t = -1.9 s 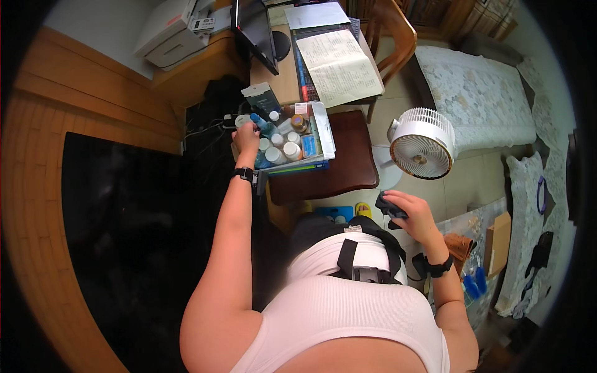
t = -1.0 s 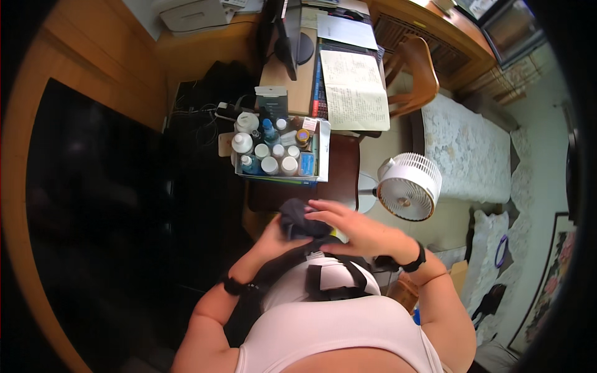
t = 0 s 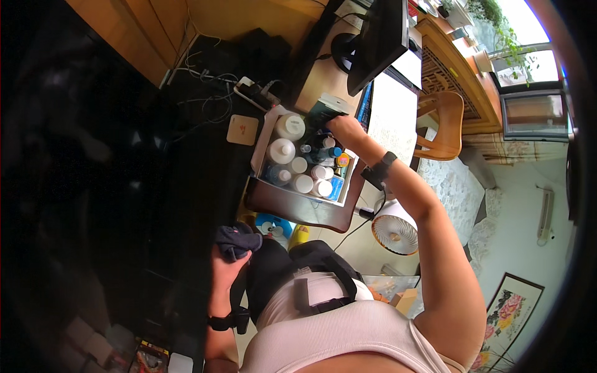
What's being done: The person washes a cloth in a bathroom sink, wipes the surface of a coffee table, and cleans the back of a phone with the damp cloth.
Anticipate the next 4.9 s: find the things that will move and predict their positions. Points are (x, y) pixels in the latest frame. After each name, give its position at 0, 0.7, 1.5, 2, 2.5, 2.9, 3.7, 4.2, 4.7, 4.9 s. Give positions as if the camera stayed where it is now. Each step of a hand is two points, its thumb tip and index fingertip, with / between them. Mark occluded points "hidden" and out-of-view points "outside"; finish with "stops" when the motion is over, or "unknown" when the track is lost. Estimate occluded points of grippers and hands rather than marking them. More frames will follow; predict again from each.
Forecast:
dark grey cloth: (237, 241) (239, 239) (238, 242) (238, 241) (287, 244) (352, 247) (390, 275) (389, 279) (393, 276) (376, 266)
white pill bottle with green label: (327, 173) (327, 173) (327, 173) (327, 173) (327, 173) (327, 173) (327, 173) (330, 198) (333, 224) (342, 262)
left hand: (250, 250)/(235, 233) (252, 249)/(235, 230) (249, 250)/(233, 232) (251, 251)/(235, 234) (295, 263)/(284, 232) (306, 238)/(311, 225) (327, 175)/(330, 166) (320, 168)/(321, 157) (331, 215)/(336, 205) (353, 240)/(358, 231)
right hand: (335, 130)/(332, 128) (336, 131)/(334, 132) (338, 124)/(337, 121) (322, 139)/(319, 137) (325, 269)/(316, 226) (356, 255)/(353, 234) (390, 281)/(396, 265) (389, 286)/(396, 270) (390, 282)/(401, 266) (373, 275)/(380, 262)

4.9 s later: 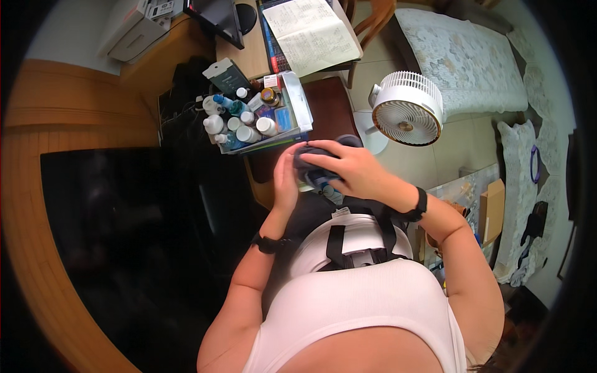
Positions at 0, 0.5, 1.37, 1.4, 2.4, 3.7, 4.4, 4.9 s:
dark grey cloth: (319, 163) (325, 200) (325, 209) (326, 212) (354, 190) (384, 174) (390, 173) (389, 177)
white pill bottle with green label: (302, 179) (298, 179) (303, 181) (305, 181) (324, 182) (268, 111) stops
left hand: (285, 151)/(299, 141) (280, 162)/(301, 159) (286, 164)/(306, 149) (282, 163)/(304, 149) (320, 167)/(325, 154) (268, 111)/(260, 103) (284, 120)/(273, 120) (304, 132)/(291, 120)
right hand: (335, 176)/(308, 156) (341, 202)/(312, 197) (344, 210)/(318, 200) (343, 217)/(315, 212) (369, 199)/(351, 182) (393, 182)/(383, 164) (399, 181)/(390, 163) (397, 185)/(389, 167)

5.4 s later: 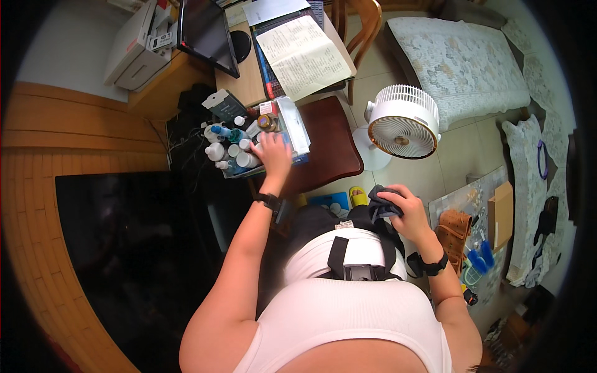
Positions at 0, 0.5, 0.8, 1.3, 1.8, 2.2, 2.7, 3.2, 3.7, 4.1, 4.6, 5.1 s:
dark grey cloth: (383, 203) (390, 205) (390, 201) (354, 190) (326, 188) (336, 194) (315, 208) (346, 185) (327, 175) (326, 211) (375, 183) (377, 188)
glass jar with gold lid: (265, 122) (265, 122) (261, 125) (283, 189) (285, 198) (282, 186) (304, 182) (309, 179) (313, 174) (309, 165) (255, 124) (268, 121)
left hand: (289, 144)/(280, 133) (271, 125)/(262, 119) (267, 125)/(257, 120) (264, 173)/(279, 160) (261, 175)/(282, 160) (263, 171)/(283, 161) (275, 158)/(302, 160) (300, 163)/(314, 159) (298, 160)/(314, 156) (298, 156)/(309, 151) (267, 125)/(252, 112) (270, 126)/(261, 114)
right hand: (392, 209)/(383, 193) (397, 212)/(389, 194) (399, 210)/(390, 192) (373, 201)/(349, 183) (340, 203)/(317, 189) (352, 205)/(330, 190) (329, 230)/(306, 227) (363, 195)/(344, 180) (346, 187)/(326, 171) (346, 220)/(323, 216) (390, 193)/(374, 177) unknown

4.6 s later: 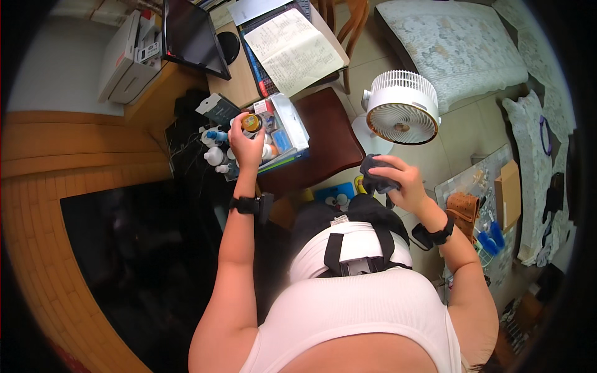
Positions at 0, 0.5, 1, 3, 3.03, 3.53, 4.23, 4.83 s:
dark grey cloth: (378, 174) (379, 177) (380, 179) (320, 147) stops
open cardboard box of bottles: (246, 140) (246, 140) (246, 140) (246, 140) (246, 140) (256, 145) (257, 151) (268, 154)
glass jar with gold lid: (251, 124) (265, 119) hidden (249, 128) stops
left hand: (263, 124)/(247, 112) (267, 124)/(258, 113) (267, 116)/(256, 104) (232, 203)/(232, 200) (234, 197)/(233, 195) (239, 174)/(236, 173) (244, 182)/(244, 179) (256, 181)/(251, 176)

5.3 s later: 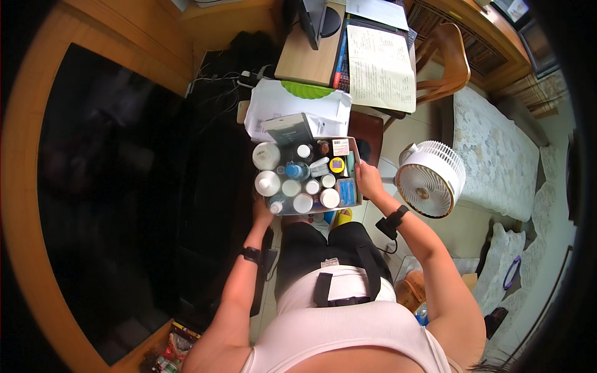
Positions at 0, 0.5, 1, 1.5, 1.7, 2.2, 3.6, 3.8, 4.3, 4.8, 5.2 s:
open cardboard box of bottles: (308, 177) (311, 241) (282, 293) (260, 334) (258, 341) (253, 350) (224, 352) (220, 344) (218, 324) (218, 320) (219, 317)
left hand: (272, 200)/(261, 187) (281, 260)/(274, 250) (272, 303)/(265, 297) (268, 338)/(262, 335) (271, 344)/(266, 343) (277, 355)/(277, 355) (244, 354)/(244, 353) (237, 346)/(237, 345) (231, 326)/(231, 325) (227, 324)/(225, 323) (241, 324)/(249, 319)
right hand: (353, 162)/(355, 163) (357, 210)/(358, 208) (320, 258)/(322, 254) (279, 298)/(287, 294) (267, 304)/(274, 301) (250, 314)/(251, 309) (228, 323)/(230, 319) (227, 316)/(228, 312) (231, 300)/(236, 298) (235, 295)/(239, 294) (241, 303)/(244, 302)

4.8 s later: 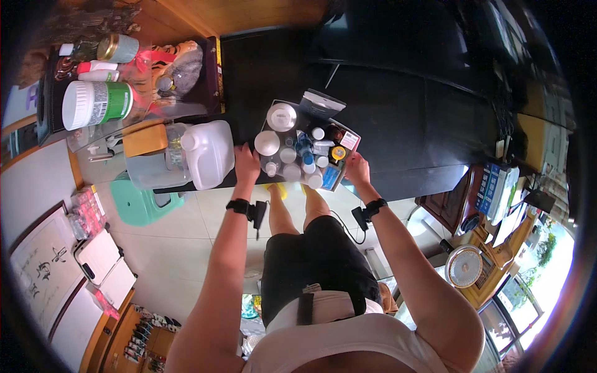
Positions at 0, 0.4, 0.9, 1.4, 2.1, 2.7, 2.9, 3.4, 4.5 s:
open cardboard box of bottles: (307, 149) (290, 140) (265, 112) (251, 65) (260, 60) (257, 70) stops
left hand: (255, 148)/(247, 142) (266, 171)/(270, 173) (265, 180)/(260, 175) (261, 206)/(256, 198) (233, 204)/(221, 193) (196, 160)/(188, 158) (195, 157)/(173, 146) (293, 224)/(304, 214) (397, 296)/(402, 291)
right hand: (346, 152)/(347, 157) (324, 162)/(319, 161) (291, 144)/(283, 145) (273, 98)/(265, 105) (303, 86)/(305, 72) (345, 175)/(340, 155) (364, 200)/(361, 179) (368, 256)/(381, 243) (364, 295)/(367, 302)

